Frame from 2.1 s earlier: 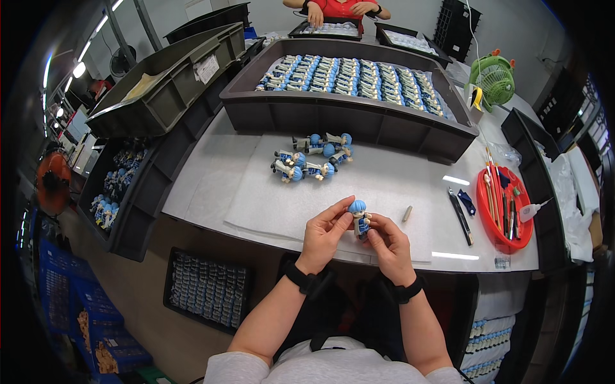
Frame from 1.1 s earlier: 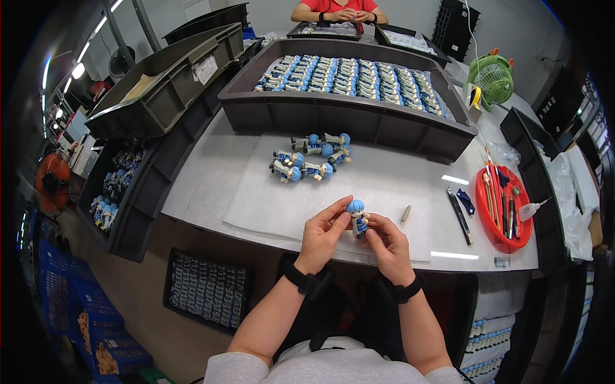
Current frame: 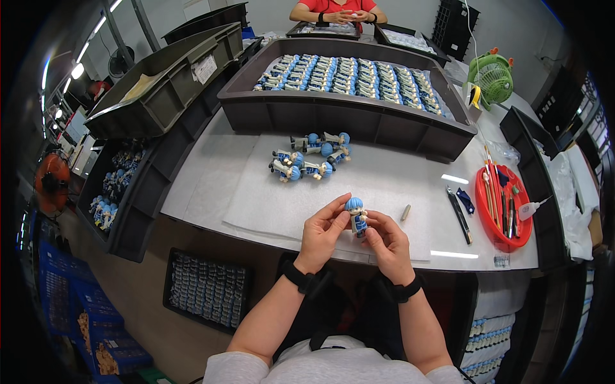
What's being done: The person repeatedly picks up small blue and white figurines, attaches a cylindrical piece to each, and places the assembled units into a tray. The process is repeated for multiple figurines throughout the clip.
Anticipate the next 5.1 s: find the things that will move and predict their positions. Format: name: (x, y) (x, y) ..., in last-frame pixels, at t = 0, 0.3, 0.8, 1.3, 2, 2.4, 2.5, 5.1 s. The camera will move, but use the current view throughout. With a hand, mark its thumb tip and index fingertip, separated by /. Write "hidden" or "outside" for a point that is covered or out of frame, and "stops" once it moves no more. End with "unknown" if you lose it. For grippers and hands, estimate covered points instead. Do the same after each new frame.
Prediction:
right hand: (368, 230)/(366, 212) (368, 231)/(365, 213) (368, 231)/(366, 212) (358, 241)/(373, 206) (359, 240)/(370, 208) unknown

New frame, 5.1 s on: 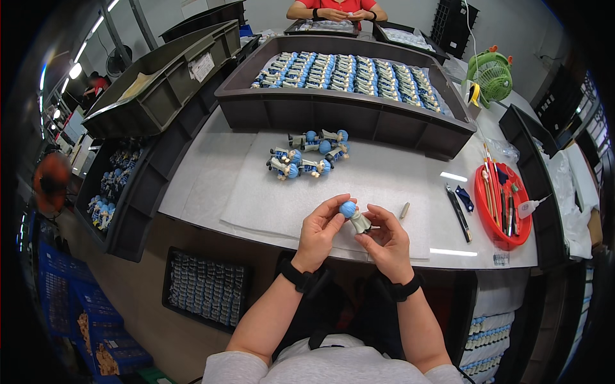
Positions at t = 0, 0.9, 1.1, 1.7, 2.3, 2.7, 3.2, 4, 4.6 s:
blue-haired figurine: hidden (356, 214) (355, 213) (354, 214) (356, 220) (362, 219) (497, 317) hidden hidden

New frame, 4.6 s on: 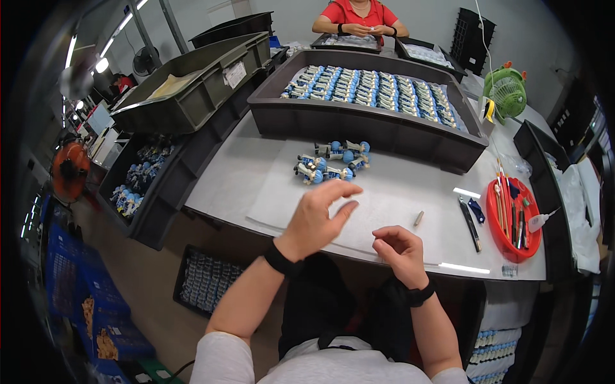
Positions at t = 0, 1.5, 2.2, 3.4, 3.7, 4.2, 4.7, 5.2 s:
blue-haired figurine: (308, 175) (385, 223) (384, 228) (389, 228) (388, 228) (387, 228) (389, 231) (507, 272)
small gray eraser block: (419, 219) (416, 221) (428, 207) stops
left hand: (354, 206)/(359, 192) (372, 210)/(381, 203) (375, 214)/(384, 209) (378, 225)/(383, 211) (379, 223)/(383, 213) (376, 221)/(381, 213) (378, 234)/(383, 217) (355, 218)/(361, 209)
right hand: (377, 245)/(376, 236) (415, 230)/(415, 215) (405, 226)/(402, 213) (383, 251)/(402, 224) (381, 255)/(399, 225) (382, 255)/(399, 225) (388, 246)/(397, 228) (500, 279)/(507, 273)

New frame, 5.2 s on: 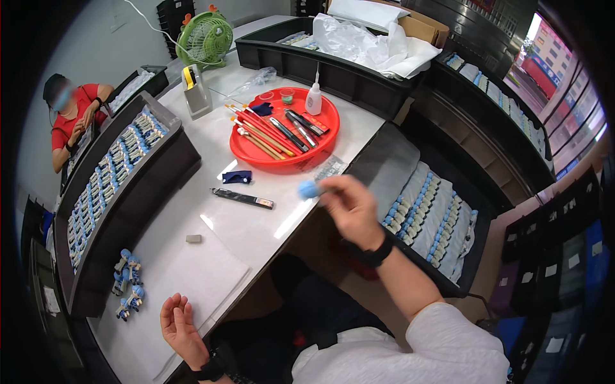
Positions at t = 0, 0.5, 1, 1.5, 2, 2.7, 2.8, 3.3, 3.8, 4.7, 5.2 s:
blue-haired figurine: (316, 190) (412, 194) hidden hidden hidden hidden hidden hidden hidden hidden hidden
blue-haired figurine: (123, 259) (123, 259) (123, 259) (123, 259) (123, 259) (130, 259) (137, 267) (143, 276) (152, 288) (187, 301) (188, 297)
blue-haired figurine: (138, 267) (138, 267) (138, 267) (138, 267) (138, 267) (141, 264) (147, 271) (155, 282) stops
blue-haired figurine: (128, 276) (128, 276) (128, 276) (128, 276) (128, 276) (135, 270) (143, 278) hidden hidden (133, 294) (133, 294)
left hand: (174, 310)/(170, 298) (171, 309)/(166, 299) (172, 310)/(168, 299) (182, 306)/(178, 297) (158, 308)/(144, 291) (147, 268)/(129, 258) (155, 276)/(136, 263) (147, 259)/(142, 254) (145, 277)/(144, 259) (179, 302)/(176, 284) (184, 302)/(178, 285)
right hand: (323, 197)/(322, 185) (412, 197)/(415, 191) (400, 193)/(398, 187) (274, 277)/(257, 271) (206, 310)/(192, 297) (204, 310)/(190, 297) (204, 310)/(191, 297) (203, 309)/(191, 296) (199, 303)/(189, 286) (209, 309)/(192, 281) (210, 302)/(193, 277)

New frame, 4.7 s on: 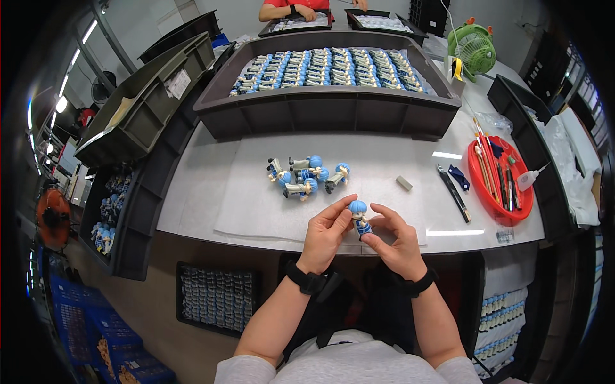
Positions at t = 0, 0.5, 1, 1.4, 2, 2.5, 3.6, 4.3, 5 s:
blue-haired figurine: (360, 218) (366, 217) (367, 217) (366, 216) (365, 218) (364, 219) (509, 304) hidden hidden
blue-haired figurine: (337, 177) (337, 177) (337, 177) (337, 177) (337, 177) (337, 177) (337, 177) (337, 177) (353, 192)
left hand: (348, 211)/(356, 196) (354, 216)/(357, 199) (358, 224)/(357, 203) (353, 214)/(356, 198) (351, 213)/(356, 198) (353, 223)/(352, 197) (328, 213)/(328, 194) (358, 224)/(362, 211) (348, 172)/(342, 160)
right hand: (363, 239)/(373, 208) (369, 236)/(381, 207) (372, 235)/(382, 206) (370, 236)/(381, 206) (374, 233)/(380, 208) (381, 223)/(379, 210) (506, 305)/(510, 306) (510, 302)/(515, 301) (391, 242)/(390, 233)

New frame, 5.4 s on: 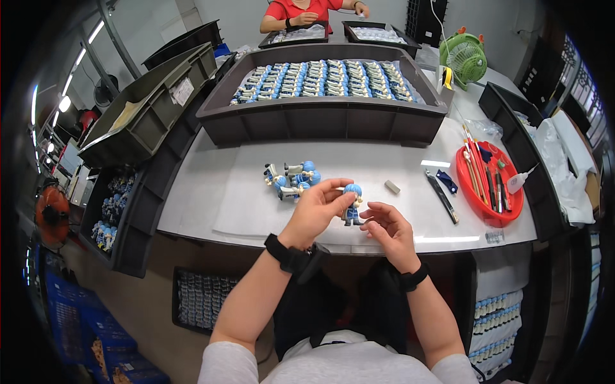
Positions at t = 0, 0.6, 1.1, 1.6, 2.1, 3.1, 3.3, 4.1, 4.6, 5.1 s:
blue-haired figurine: (353, 204) (350, 217) (351, 219) (355, 217) (354, 217) (484, 249) (518, 281) hidden hidden hidden
left hand: (353, 194)/(354, 183) (339, 208)/(347, 198) (345, 213)/(348, 200) (344, 215)/(346, 197) (344, 211)/(348, 199) (315, 206)/(320, 195) (314, 205)/(317, 195) (335, 213)/(339, 205) (360, 230)/(362, 216) (307, 197)/(311, 183)
right hand: (368, 225)/(368, 207) (361, 236)/(362, 209) (358, 241)/(369, 204) (357, 241)/(369, 205) (357, 243)/(368, 210) (485, 258)/(491, 244) (516, 286)/(520, 282) (509, 303)/(514, 302) (422, 261)/(423, 252) (352, 233)/(351, 223)

